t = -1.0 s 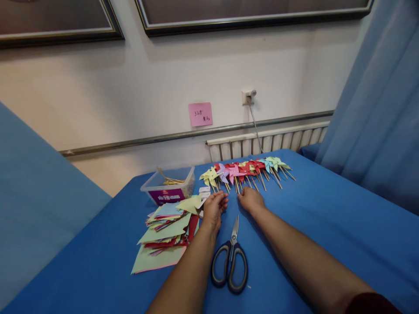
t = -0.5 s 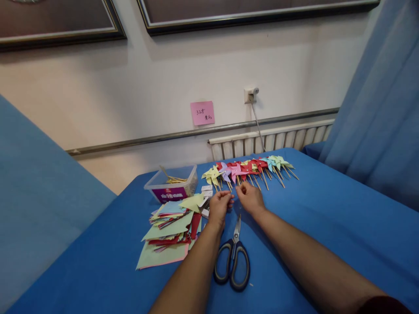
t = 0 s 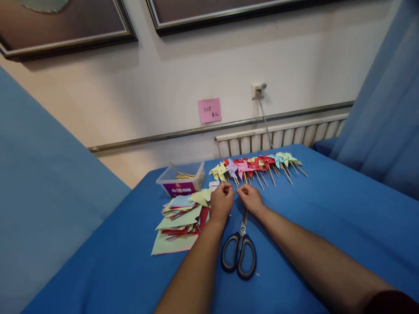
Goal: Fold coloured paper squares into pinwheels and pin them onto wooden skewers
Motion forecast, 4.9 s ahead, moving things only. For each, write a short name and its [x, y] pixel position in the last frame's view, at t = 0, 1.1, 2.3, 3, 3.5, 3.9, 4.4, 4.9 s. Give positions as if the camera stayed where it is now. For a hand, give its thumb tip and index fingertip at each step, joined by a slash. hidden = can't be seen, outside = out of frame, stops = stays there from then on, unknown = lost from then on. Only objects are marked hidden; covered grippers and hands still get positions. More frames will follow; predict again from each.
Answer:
pale yellow paper square: [201, 197] [205, 196] [237, 187] [233, 190] [233, 190] [233, 190] [224, 188] [222, 188]
left hand: [231, 188]/[232, 187] [197, 198]/[198, 198] [233, 189]/[232, 188] [229, 189]/[227, 188] unknown
right hand: [237, 189]/[239, 195] [235, 197]/[236, 198] [240, 185]/[238, 180] [235, 190]/[234, 186] [236, 190]/[234, 186] [236, 190]/[234, 185] [239, 186]/[238, 190] [240, 185]/[240, 187]

